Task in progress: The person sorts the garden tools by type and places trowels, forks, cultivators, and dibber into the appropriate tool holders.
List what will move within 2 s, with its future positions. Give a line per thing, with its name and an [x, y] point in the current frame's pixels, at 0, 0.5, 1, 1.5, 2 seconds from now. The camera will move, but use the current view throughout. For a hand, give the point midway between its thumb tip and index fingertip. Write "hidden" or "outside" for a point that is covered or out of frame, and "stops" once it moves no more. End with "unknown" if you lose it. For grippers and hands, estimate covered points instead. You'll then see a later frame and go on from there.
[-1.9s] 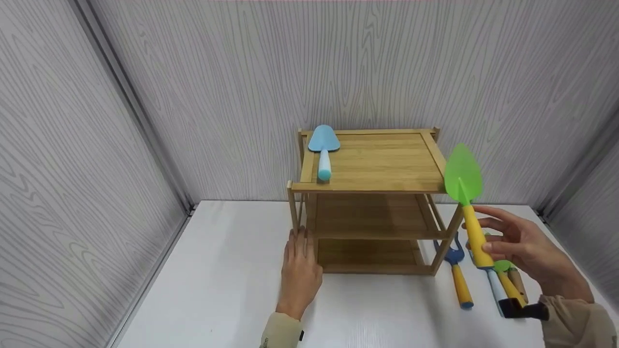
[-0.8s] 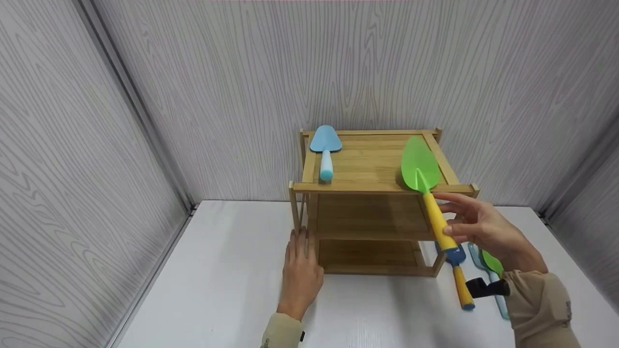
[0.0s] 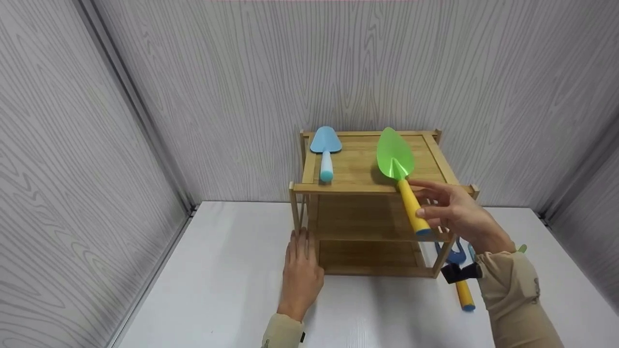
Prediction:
green trowel with yellow handle: [402, 180] [393, 169] [381, 159] [373, 154] [368, 153]
right hand: [406, 193] [395, 179] [383, 166] [373, 159] [366, 155]

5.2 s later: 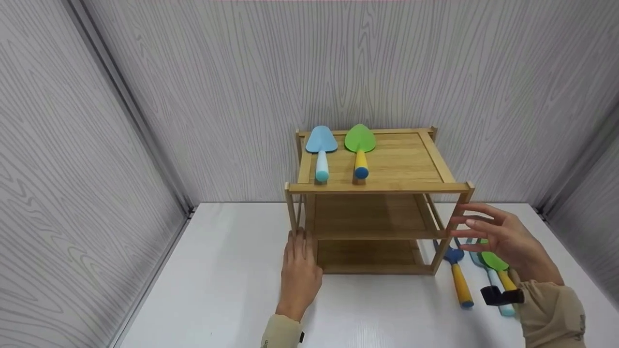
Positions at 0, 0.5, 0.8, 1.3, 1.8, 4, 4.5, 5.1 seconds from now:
right hand: [456, 210] [478, 225] [484, 228] [486, 241] [497, 245] unknown

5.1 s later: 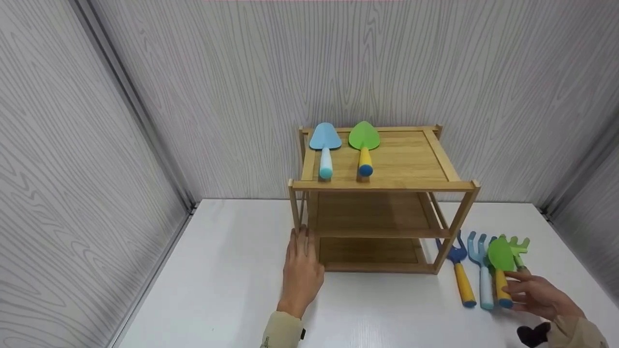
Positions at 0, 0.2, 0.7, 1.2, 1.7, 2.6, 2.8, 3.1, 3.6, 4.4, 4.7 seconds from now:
green trowel with yellow handle: [500, 272] [498, 269] [495, 263] [497, 260] [497, 254] [500, 242] [499, 239] [497, 234] [495, 229] [482, 208] [470, 202]
right hand: [498, 276] [497, 273] [494, 268] [495, 266] [495, 262] [494, 253] [492, 249] [491, 246] [491, 242] [478, 224] [469, 218]

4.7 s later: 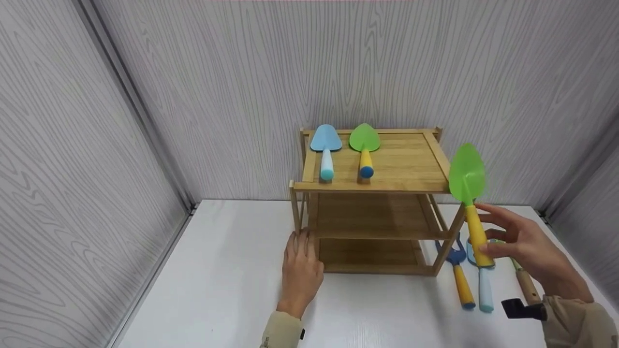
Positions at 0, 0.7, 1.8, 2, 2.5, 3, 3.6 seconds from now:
green trowel with yellow handle: [470, 204] [445, 192] [430, 169] [428, 166] [417, 155] [411, 151] [404, 151]
right hand: [468, 220] [447, 204] [433, 176] [429, 172] [416, 159] [408, 152] [402, 151]

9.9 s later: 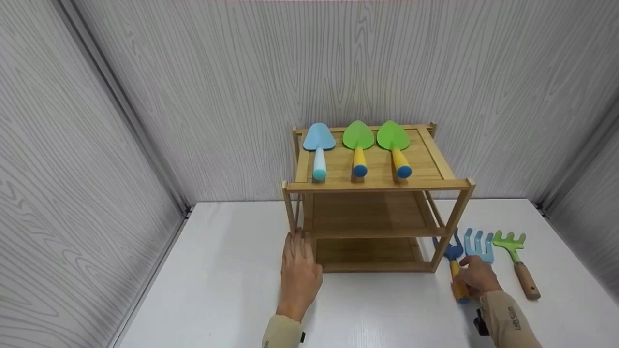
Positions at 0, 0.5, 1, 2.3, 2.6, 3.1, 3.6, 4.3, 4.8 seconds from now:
dark blue cultivator with yellow handle: [455, 264] [456, 264] [457, 268] [467, 272] [468, 270] [475, 272] [477, 271] [479, 274] [450, 279]
right hand: [454, 267] [454, 265] [458, 271] [466, 279] [469, 279] [474, 282] [477, 281] [470, 283] [449, 289]

